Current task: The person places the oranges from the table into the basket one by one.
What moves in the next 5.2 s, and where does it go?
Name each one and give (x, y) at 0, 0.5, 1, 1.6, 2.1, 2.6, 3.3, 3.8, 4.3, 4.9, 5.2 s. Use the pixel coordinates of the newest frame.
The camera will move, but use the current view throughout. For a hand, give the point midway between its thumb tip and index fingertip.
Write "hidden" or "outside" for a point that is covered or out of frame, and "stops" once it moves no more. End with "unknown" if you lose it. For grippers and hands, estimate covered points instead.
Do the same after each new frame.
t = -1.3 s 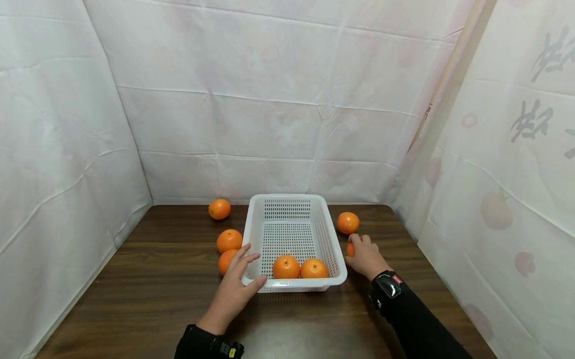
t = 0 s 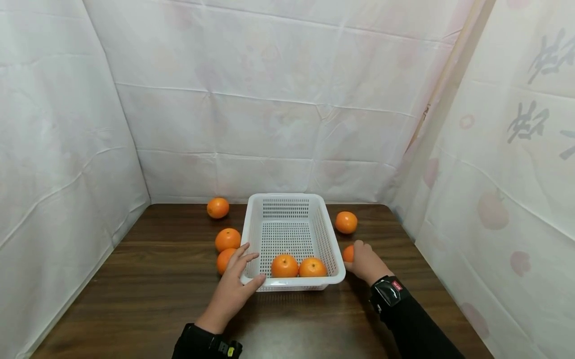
orange: (353, 255) (354, 255) (354, 256) (356, 244) (356, 237) (359, 236) (366, 230) (364, 230) (357, 236) (340, 242) (336, 239)
right hand: (349, 258) (348, 257) (347, 256) (353, 241) (357, 231) (358, 230) (365, 222) (364, 223) (356, 229) (338, 236) (333, 233)

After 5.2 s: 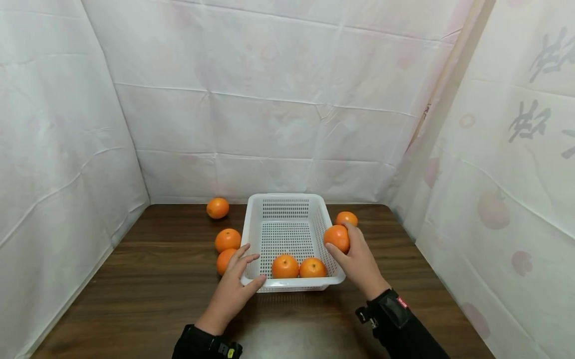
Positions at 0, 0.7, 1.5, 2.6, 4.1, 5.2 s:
orange: (337, 239) (328, 236) (323, 235) (316, 241) (279, 245) (279, 245)
right hand: (333, 233) (322, 232) (316, 233) (308, 243) (307, 251) (337, 222)

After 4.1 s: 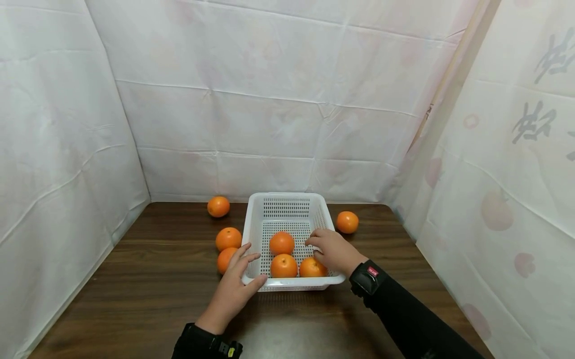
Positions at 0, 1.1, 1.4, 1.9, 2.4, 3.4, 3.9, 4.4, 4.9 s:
orange: (347, 221) (347, 221) (347, 221) (347, 221) (346, 226) hidden hidden hidden (347, 254)
right hand: (308, 251) (338, 222) (352, 215) (341, 216) (339, 225) (328, 252) (327, 253) (329, 260) (332, 255)

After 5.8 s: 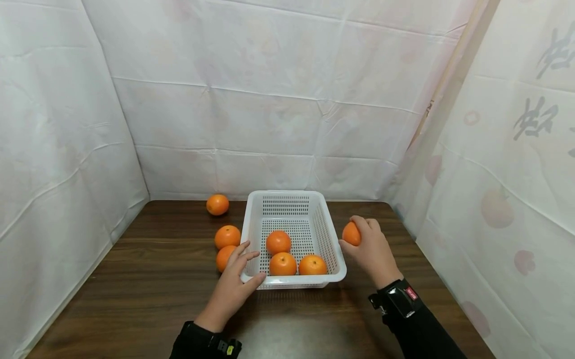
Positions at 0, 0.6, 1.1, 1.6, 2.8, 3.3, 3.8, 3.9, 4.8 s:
orange: (354, 234) (351, 232) (350, 231) (348, 231) (336, 226) (331, 225) (325, 232) (325, 231) (319, 236)
right hand: (345, 232) (342, 229) (340, 229) (338, 229) (326, 225) (320, 225) (313, 236) (313, 236) (307, 239)

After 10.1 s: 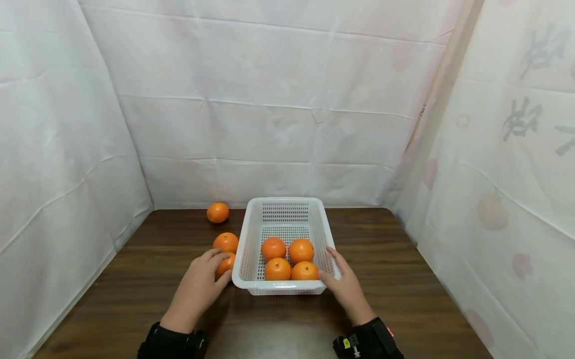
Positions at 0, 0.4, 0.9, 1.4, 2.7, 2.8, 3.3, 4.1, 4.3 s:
orange: (226, 266) (226, 267) (225, 274) (227, 284) (218, 272) (217, 270) (218, 258) (230, 249) (234, 248)
left hand: (228, 265) (234, 268) (234, 277) (238, 292) (222, 279) (220, 275) (223, 263) (236, 253) (240, 253)

